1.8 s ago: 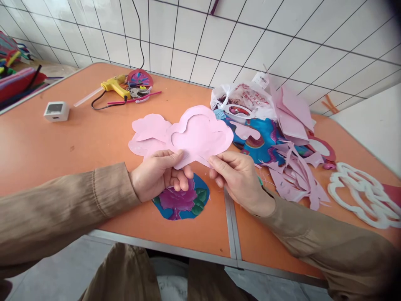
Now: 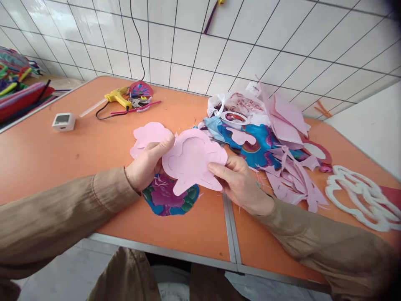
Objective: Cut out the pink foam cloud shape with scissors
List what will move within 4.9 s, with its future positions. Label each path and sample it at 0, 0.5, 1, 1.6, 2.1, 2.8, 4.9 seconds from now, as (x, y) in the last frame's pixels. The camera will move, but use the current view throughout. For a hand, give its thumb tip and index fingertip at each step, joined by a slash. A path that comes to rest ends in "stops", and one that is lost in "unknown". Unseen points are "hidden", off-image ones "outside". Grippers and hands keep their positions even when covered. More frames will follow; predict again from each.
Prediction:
layered pink foam cloud cutout: (194, 159) (193, 164) (199, 184) (199, 203) (199, 205) (204, 177) (203, 177)
left hand: (180, 133)/(187, 155) (193, 156)/(181, 167) (199, 174)/(183, 182) (202, 189)/(188, 195) (203, 188)/(187, 197) (204, 182)/(191, 200) (202, 171)/(191, 199)
right hand: (205, 165)/(216, 183) (203, 169)/(212, 185) (205, 165)/(198, 161) (200, 172)/(197, 175) (200, 171)/(197, 176) (214, 152)/(216, 162) (216, 149)/(218, 164)

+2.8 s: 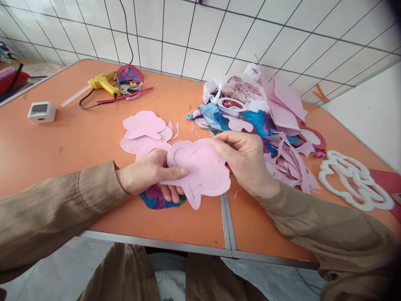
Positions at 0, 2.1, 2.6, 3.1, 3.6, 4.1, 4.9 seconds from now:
layered pink foam cloud cutout: (198, 167) (197, 168) (198, 169) (197, 168) (197, 165) (196, 166) (201, 148)
left hand: (198, 173)/(185, 192) (196, 161)/(185, 190) (196, 161)/(184, 191) (196, 161)/(185, 191) (194, 160)/(185, 188) (194, 161)/(185, 191) (177, 136)/(187, 176)
right hand: (208, 141)/(210, 151) (211, 137)/(213, 153) (213, 135)/(232, 159) (219, 131)/(224, 158) (217, 134)/(226, 153) (216, 140)/(209, 153) (221, 129)/(223, 143)

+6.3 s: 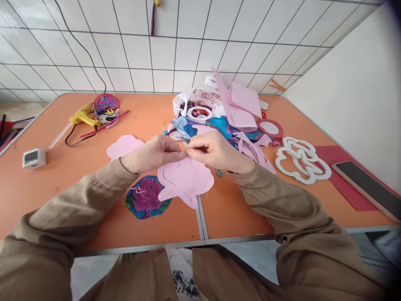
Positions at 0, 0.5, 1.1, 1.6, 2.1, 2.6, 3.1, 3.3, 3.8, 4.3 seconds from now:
layered pink foam cloud cutout: (185, 177) (188, 171) (189, 160) (191, 158) (192, 157) (195, 153) (195, 153) (195, 154) (193, 158) (192, 157)
left hand: (187, 155)/(166, 160) (184, 153)/(169, 159) (182, 144)/(171, 154) (183, 144)/(173, 153) (182, 149)/(172, 155) (184, 146)/(176, 155) (185, 147)/(174, 156) (185, 145)/(176, 154) (185, 151)/(173, 155) (184, 150)/(172, 152)
right hand: (189, 150)/(201, 160) (192, 137)/(192, 149) (192, 143)/(220, 146) (190, 141)/(218, 144) (194, 141)/(219, 144) (195, 138)/(222, 142) (195, 138)/(225, 142) (196, 139)/(223, 143) (193, 143)/(221, 143) (195, 141)/(219, 143)

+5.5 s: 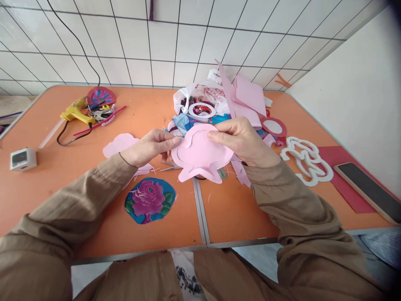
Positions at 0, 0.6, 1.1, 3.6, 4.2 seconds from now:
layered pink foam cloud cutout: (201, 150) (203, 147) (205, 145) (196, 123) (194, 123)
left hand: (189, 141)/(175, 158) (189, 137)/(172, 154) (190, 138)/(171, 154) (172, 128)/(169, 148) (177, 128)/(171, 148)
right hand: (203, 135)/(233, 140) (204, 130)/(234, 137) (209, 126)/(236, 136) unknown

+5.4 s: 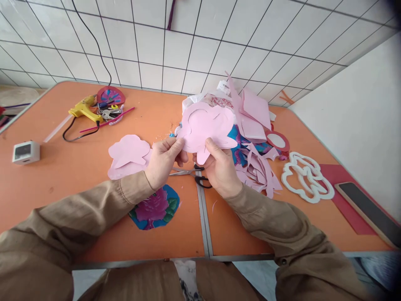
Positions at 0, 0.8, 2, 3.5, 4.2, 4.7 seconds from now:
layered pink foam cloud cutout: (206, 128) (207, 129) (206, 129) (203, 134) (205, 187) (201, 191)
left hand: (187, 137)/(184, 156) (186, 138)/(188, 156) (191, 142)/(189, 156) (190, 139)/(181, 159) (196, 178)/(177, 170) (194, 184)/(176, 180)
right hand: (204, 136)/(203, 141) (198, 140)/(201, 152) (195, 146)/(199, 148) (204, 140)/(203, 139) (198, 174)/(193, 163) (193, 167)/(197, 171)

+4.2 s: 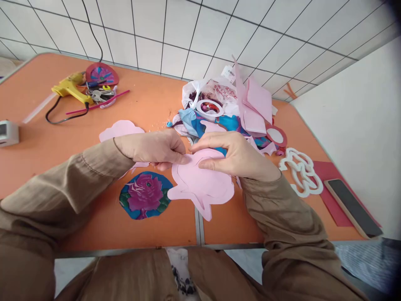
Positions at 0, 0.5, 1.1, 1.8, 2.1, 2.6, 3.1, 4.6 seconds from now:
layered pink foam cloud cutout: (202, 179) (197, 182) (196, 182) (197, 180) (196, 179) (197, 171) (197, 159) (200, 149)
left hand: (193, 169)/(173, 160) (190, 175)/(172, 170) (186, 167)/(167, 166) (182, 168)/(168, 166) (183, 169)/(166, 166) (190, 160)/(166, 159) (187, 149)/(162, 153) (191, 137)/(171, 146)
right hand: (195, 165)/(191, 153) (191, 157)/(195, 162) (191, 156)/(195, 163) (188, 157)/(203, 165) (189, 152)/(204, 162) (191, 145)/(197, 154) (201, 133)/(222, 146) (205, 129)/(226, 139)

